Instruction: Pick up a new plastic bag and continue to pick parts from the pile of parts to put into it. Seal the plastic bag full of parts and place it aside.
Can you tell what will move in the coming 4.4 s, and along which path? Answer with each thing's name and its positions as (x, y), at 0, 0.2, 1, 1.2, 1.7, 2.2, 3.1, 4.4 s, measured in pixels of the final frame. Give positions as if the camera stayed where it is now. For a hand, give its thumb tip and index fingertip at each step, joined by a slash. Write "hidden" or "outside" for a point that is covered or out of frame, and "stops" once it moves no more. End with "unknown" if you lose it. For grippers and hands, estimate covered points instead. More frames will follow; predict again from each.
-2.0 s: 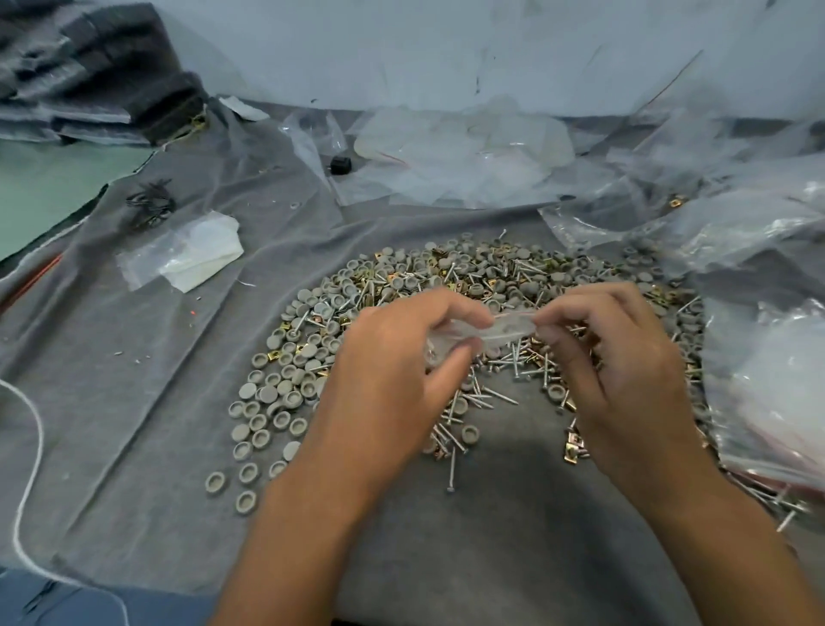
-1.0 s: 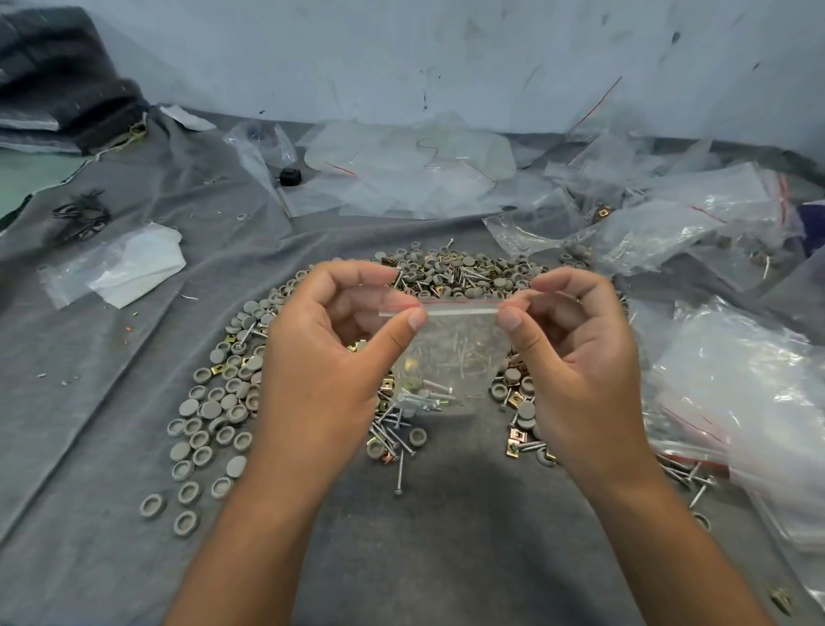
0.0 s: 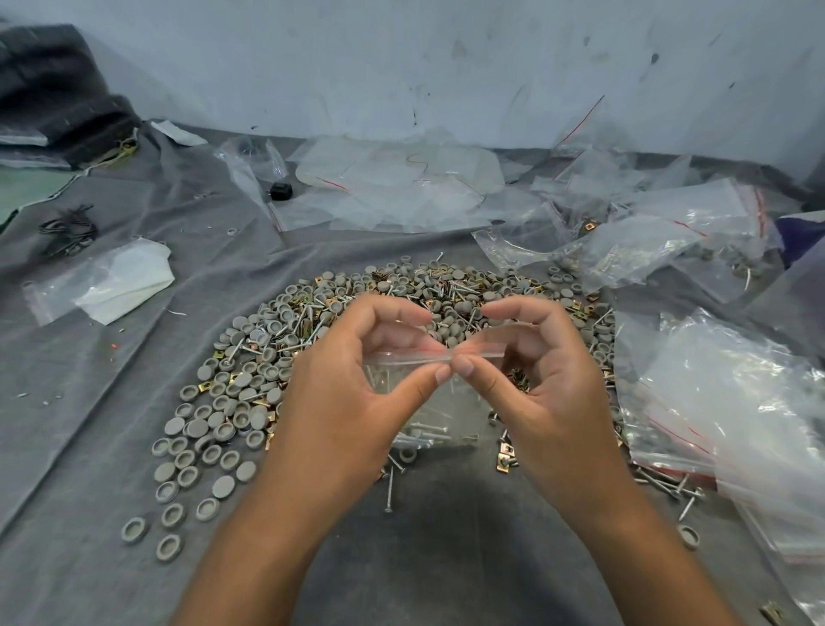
small clear zip bag: (436, 398) (431, 390) (432, 398) (435, 403) (433, 404) (434, 402) (462, 397) (558, 271)
left hand: (459, 363)/(431, 319) (433, 353)/(415, 315) (445, 362)/(428, 322) (451, 365)/(432, 333) (451, 364)/(427, 328) (449, 363)/(421, 319) (449, 364)/(405, 339) (422, 343)/(395, 293)
right hand: (459, 350)/(487, 306) (467, 349)/(492, 304) (456, 361)/(482, 308) (458, 362)/(481, 314) (459, 361)/(477, 319) (460, 357)/(482, 312) (471, 354)/(503, 303) (582, 189)/(601, 173)

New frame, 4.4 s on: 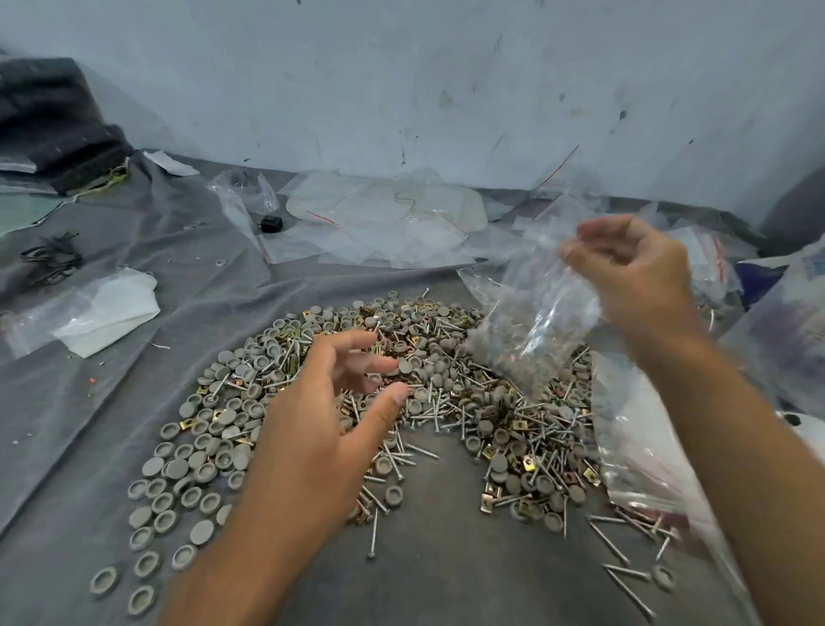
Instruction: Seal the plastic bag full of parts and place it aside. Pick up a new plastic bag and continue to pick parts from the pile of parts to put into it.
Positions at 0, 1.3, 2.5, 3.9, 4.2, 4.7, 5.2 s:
small clear zip bag: hidden hidden (437, 405) (357, 346) (360, 367) (353, 380) (377, 419)
bunch of silver screws: hidden hidden hidden (360, 486) (359, 488) (393, 403) (392, 423)
left hand: (411, 391)/(386, 339) (471, 421)/(453, 377) (458, 428)/(442, 399) (306, 358)/(331, 350) (326, 390)/(358, 372) (331, 391)/(363, 383) (399, 432)/(403, 386)
right hand: (559, 243)/(576, 229) (700, 375)/(711, 338) (442, 396)/(468, 367) (362, 486)/(370, 465) (364, 499)/(359, 482) (419, 403)/(405, 398) (402, 428)/(397, 407)

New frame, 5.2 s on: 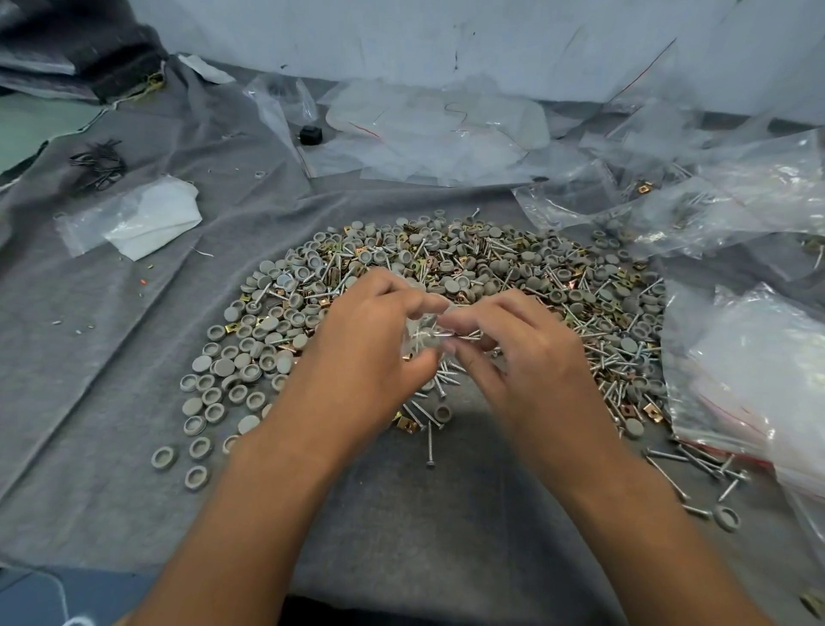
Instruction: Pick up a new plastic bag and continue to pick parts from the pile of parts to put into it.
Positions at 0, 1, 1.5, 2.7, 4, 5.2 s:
small clear zip bag: (423, 330) (406, 303) (435, 319) (410, 290) (419, 304) (454, 307)
bunch of silver screws: (447, 374) (446, 376) (450, 323) hidden hidden hidden
left hand: (446, 345)/(452, 298) (423, 317)/(424, 271) (447, 345)/(456, 298) (426, 312)/(435, 264) (430, 322)/(434, 269) (437, 300)/(468, 275)
right hand: (450, 340)/(445, 318) (463, 372)/(461, 375) (469, 331)/(468, 331) (436, 386)/(446, 367) (470, 372)/(463, 352) (469, 299)/(474, 322)

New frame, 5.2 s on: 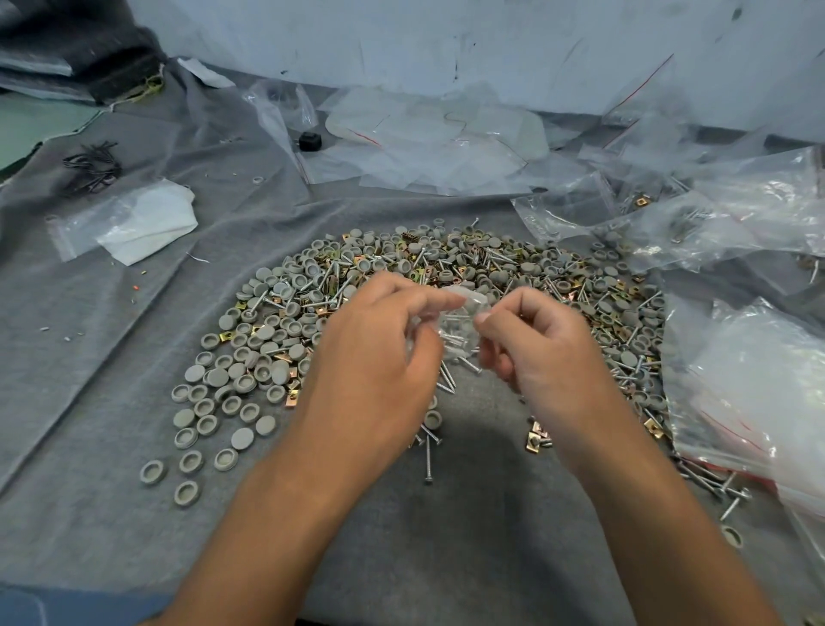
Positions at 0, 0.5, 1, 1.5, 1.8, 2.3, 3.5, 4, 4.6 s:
small clear zip bag: (455, 320) (432, 299) (403, 304) (415, 313) (421, 313) (378, 282) (409, 303) (391, 291) (381, 288)
grey plastic caps: (433, 419) (433, 419) (442, 397) (450, 298) (424, 318) hidden hidden hidden hidden
left hand: (438, 313)/(470, 288) (394, 297)/(421, 252) (405, 312)/(413, 263) (422, 344)/(423, 271) (423, 345)/(438, 278) (393, 307)/(375, 231) (420, 337)/(414, 261) (402, 318)/(393, 243) (388, 319)/(382, 243)
right hand: (470, 311)/(476, 336) (461, 323)/(481, 301) (431, 401)/(423, 386) (449, 307)/(446, 289) (423, 327)/(430, 313) (441, 349)/(436, 317) (457, 281)/(460, 283) (496, 259)/(490, 264) (439, 310)/(437, 308)

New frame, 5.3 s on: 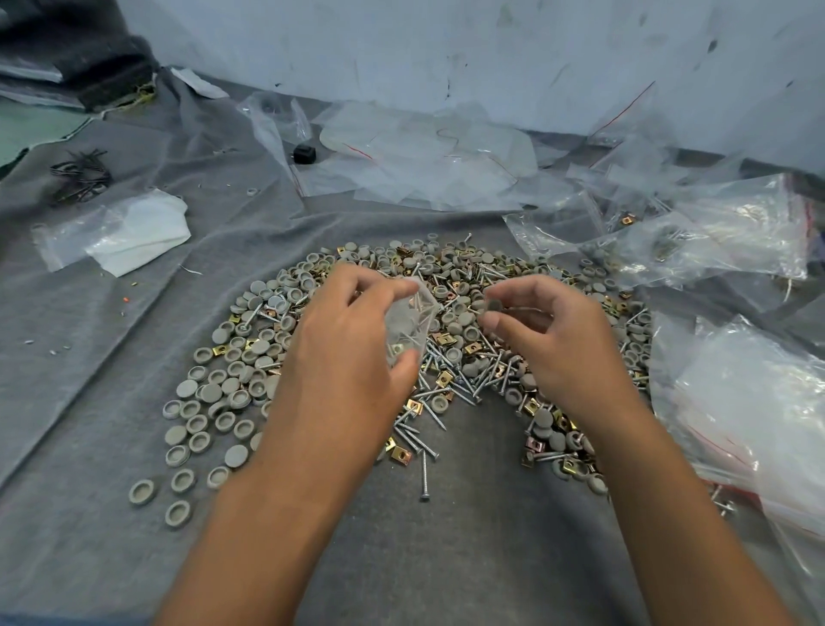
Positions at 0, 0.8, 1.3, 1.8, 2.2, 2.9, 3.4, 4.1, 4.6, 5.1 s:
small clear zip bag: (409, 320) (368, 295) (388, 318) (392, 318) (398, 320) (416, 346) (392, 315) (394, 316) stops
brass square clip nut: (388, 445) (388, 445) (388, 445) (388, 445) (377, 466) (417, 343) hidden hidden hidden hidden
left hand: (417, 349)/(418, 276) (379, 320)/(363, 248) (402, 349)/(400, 274) (403, 347)/(403, 273) (410, 349)/(411, 277) (432, 370)/(439, 307) (407, 347)/(404, 274) (412, 346)/(406, 271) (417, 346)/(411, 273) (423, 345)/(416, 271)
right hand: (481, 317)/(485, 293) (383, 474)/(384, 431) (394, 465)/(393, 436) (401, 458)/(389, 437) (373, 465)/(380, 453) (431, 352)/(427, 336) (438, 388)/(423, 372) (438, 409)/(440, 379) (460, 400)/(462, 397) (446, 405)/(434, 399)

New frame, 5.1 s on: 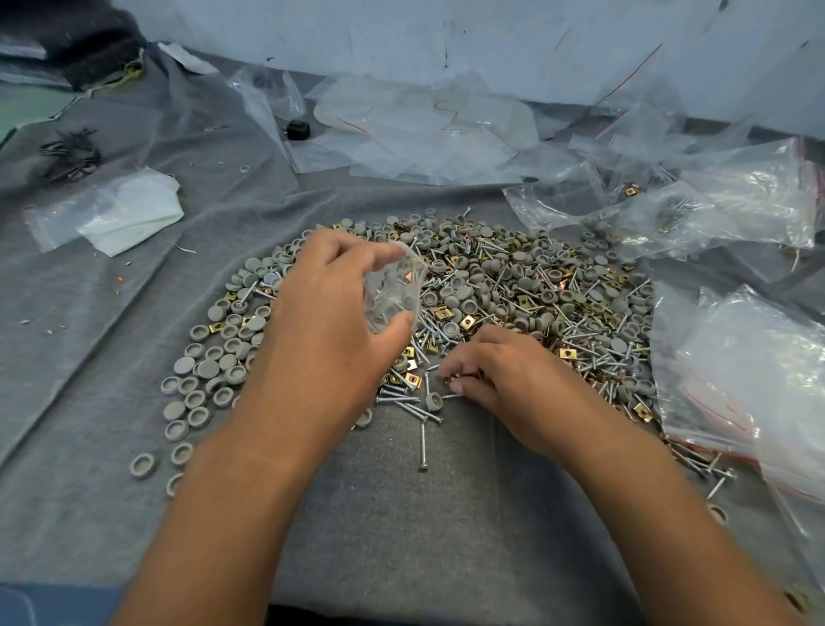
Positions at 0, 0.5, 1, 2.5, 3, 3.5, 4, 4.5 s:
small clear zip bag: (393, 287) (402, 298) (397, 296) (388, 287) (387, 289) (388, 289) (391, 292) (411, 310)
brass square clip nut: hidden hidden hidden hidden hidden (399, 438) (398, 440) (429, 294)
left hand: (418, 314)/(410, 239) (425, 328)/(418, 249) (420, 325)/(413, 246) (406, 319)/(402, 242) (408, 318)/(403, 243) (409, 319)/(404, 243) (409, 320)/(404, 244) (428, 336)/(434, 267)
right hand: (444, 377)/(432, 372) (446, 339)/(450, 338) (441, 335)/(431, 334) (404, 394)/(414, 378) (409, 376)/(411, 370) (410, 387)/(405, 377) (387, 454)/(378, 427) (441, 299)/(437, 288)

